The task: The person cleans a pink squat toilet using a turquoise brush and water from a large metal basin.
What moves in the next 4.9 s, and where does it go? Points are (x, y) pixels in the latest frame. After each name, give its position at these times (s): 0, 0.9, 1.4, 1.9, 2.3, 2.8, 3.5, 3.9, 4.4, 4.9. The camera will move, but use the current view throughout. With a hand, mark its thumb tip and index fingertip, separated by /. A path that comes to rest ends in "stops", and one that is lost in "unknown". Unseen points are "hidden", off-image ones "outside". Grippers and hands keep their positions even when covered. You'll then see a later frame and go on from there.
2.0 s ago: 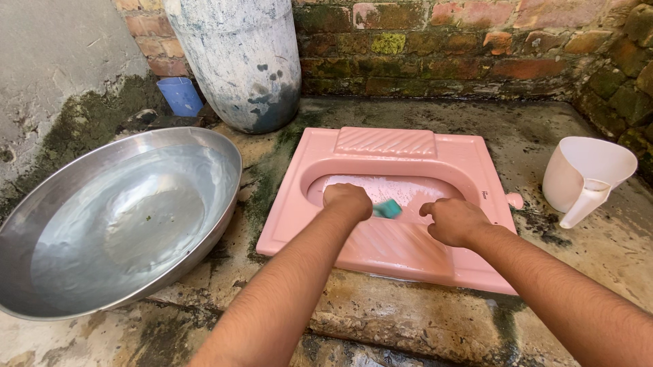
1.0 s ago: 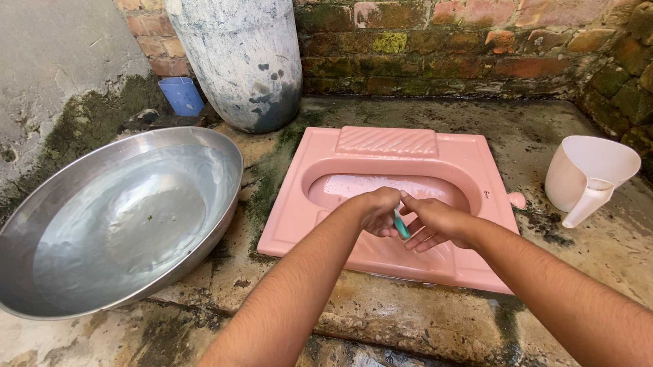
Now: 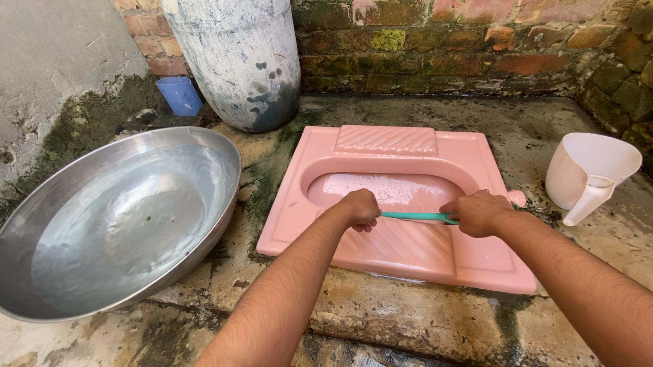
turquoise long-handled brush: (410, 216) (426, 200) (423, 210) (417, 214) (402, 207) (388, 199) (365, 193) (365, 192) (376, 207) (385, 207)
left hand: (376, 213)/(374, 218) (360, 212)/(358, 220) (362, 208)/(368, 205) (366, 212)/(372, 200) (366, 216)/(372, 190) (353, 213)/(361, 189) (355, 211)/(356, 193) (349, 210)/(355, 194) (351, 211)/(357, 197) (370, 217)/(369, 204)
right hand: (465, 219)/(442, 215) (479, 218)/(479, 218) (486, 222)/(477, 221) (476, 218)/(455, 220) (444, 220)/(440, 212) (442, 206)/(417, 200) (404, 208)/(388, 199) (386, 216)/(391, 217) (385, 234)/(392, 238) (394, 237)/(400, 243)

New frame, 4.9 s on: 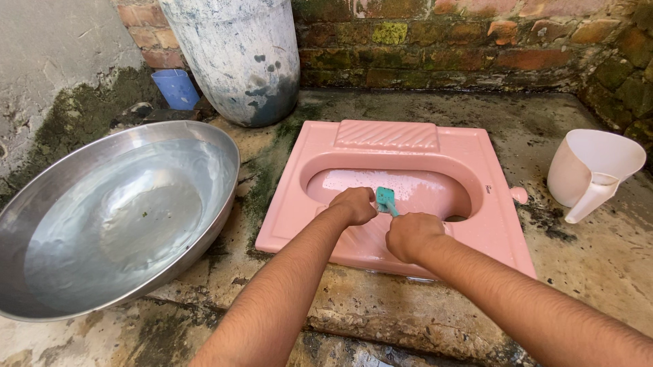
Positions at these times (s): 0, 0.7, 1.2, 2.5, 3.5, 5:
turquoise long-handled brush: (389, 204) (382, 214) hidden (383, 192) (375, 193) (370, 198)
left hand: (373, 214)/(372, 201) (394, 200)/(386, 210) (400, 222)/(391, 220) (364, 232)/(361, 223) (346, 213)/(346, 209) (341, 209)/(339, 203)
right hand: (397, 235)/(403, 240) (403, 191)/(391, 208) (412, 194)/(399, 199) (421, 185)/(412, 194) (423, 190)/(413, 196) (415, 197)/(410, 202)

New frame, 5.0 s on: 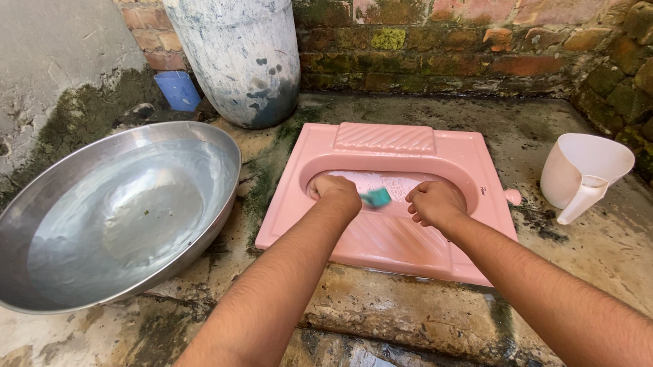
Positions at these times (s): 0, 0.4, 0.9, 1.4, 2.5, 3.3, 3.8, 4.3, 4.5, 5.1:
turquoise long-handled brush: (371, 199) (374, 204) (373, 193) (365, 190) (379, 207) (370, 204) (384, 193) (421, 225) (408, 216) (393, 213)
left hand: (342, 209)/(340, 203) (339, 209)/(340, 207) (343, 215)/(341, 207) (335, 214)/(334, 205) (337, 211)/(343, 207) (327, 208)/(335, 199) (404, 213)/(387, 223) (400, 215)/(405, 222) (398, 215)/(398, 221) (376, 215)/(371, 222)
right hand: (415, 197)/(410, 203) (414, 197)/(409, 203) (416, 199)/(411, 205) (419, 200)/(414, 207) (404, 185)/(412, 202) (405, 184)/(409, 207) (399, 199)/(397, 213) (407, 217)/(418, 222) (419, 228)/(428, 222) (417, 222)/(412, 220)

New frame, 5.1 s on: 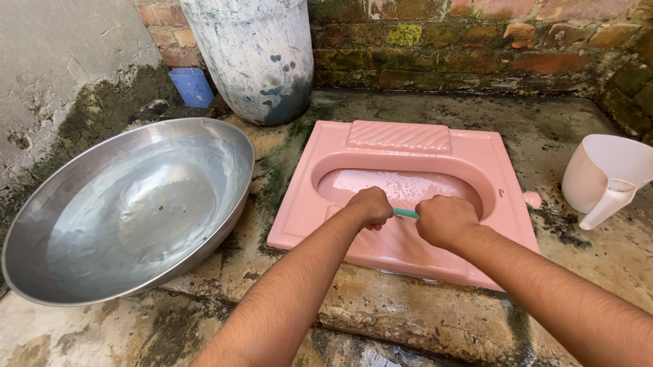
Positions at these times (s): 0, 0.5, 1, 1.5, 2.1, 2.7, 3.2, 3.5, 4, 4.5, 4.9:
turquoise long-handled brush: (405, 213) (399, 210) (390, 200) (358, 193) (364, 202) (370, 192) (353, 212) (329, 208) (291, 226) (335, 212) (330, 230)
left hand: (388, 215)/(382, 222) (393, 235)/(398, 196) (382, 213)/(392, 199) (348, 204)/(358, 190) (341, 204)/(353, 194) (344, 210)/(355, 196) (361, 187)/(354, 202) (347, 208)/(338, 222) (313, 226)/(306, 241) (331, 226)/(347, 212) (383, 249)/(384, 241)
right hand: (429, 223)/(425, 220) (414, 228)/(423, 221) (382, 209)/(381, 192) (358, 200)/(362, 198) (356, 203)/(363, 203) (368, 206)/(372, 202) (341, 216)/(344, 206) (322, 240)/(326, 231) (292, 269)/(295, 254) (381, 244)/(350, 227) (399, 255)/(398, 230)

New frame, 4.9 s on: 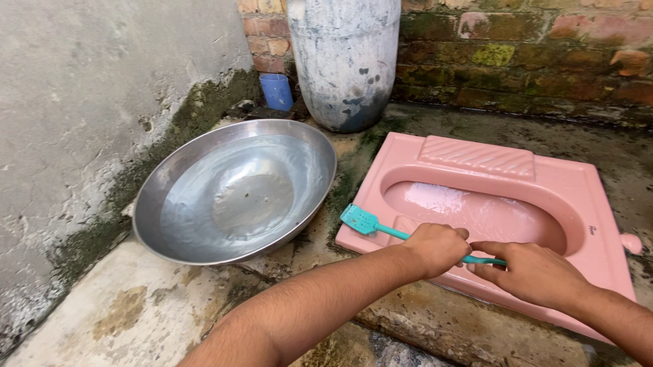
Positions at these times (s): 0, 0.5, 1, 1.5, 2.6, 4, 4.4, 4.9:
turquoise long-handled brush: (406, 236) (430, 251) (449, 273) (463, 272) (544, 311) (565, 322) (607, 335) (572, 330)
left hand: (457, 264)/(458, 256) (483, 276)/(491, 266) (482, 281)/(493, 279) (464, 271)/(469, 268) (477, 274)/(469, 268) (565, 333)/(570, 299) (546, 321)/(556, 290) (563, 323)/(564, 290)
right hand: (479, 271)/(477, 248) (523, 286)/(516, 267) (537, 297)/(524, 280) (529, 292)/(515, 272) outside/(641, 326) (630, 353)/(618, 330) outside outside

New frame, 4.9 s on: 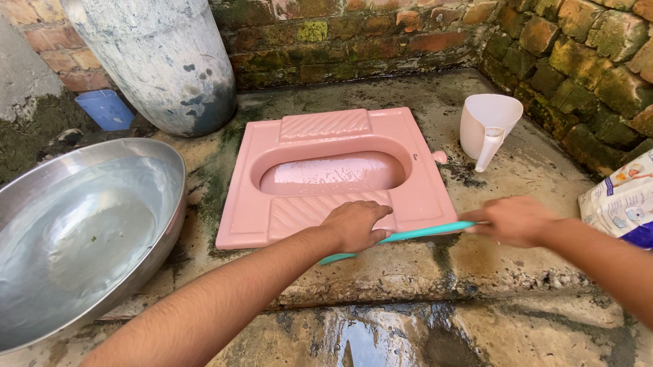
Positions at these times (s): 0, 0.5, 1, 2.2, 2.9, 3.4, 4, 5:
turquoise long-handled brush: (408, 236) (420, 227) (354, 213) (365, 183) (338, 185) (302, 140) (301, 132) (296, 134)
left hand: (389, 234)/(387, 209) (364, 231)/(368, 206) (350, 217)/(354, 195) (353, 197)/(350, 188) (323, 191)/(320, 206) (303, 178)/(293, 159) (311, 175)/(295, 147) (322, 176)/(312, 168)
right hand: (471, 232)/(462, 219) (485, 218)/(476, 206) (398, 212)/(394, 202) (389, 210)/(389, 191) (331, 223)/(323, 209) (318, 184)/(311, 153) (312, 158)/(303, 156) (302, 146)/(297, 157)

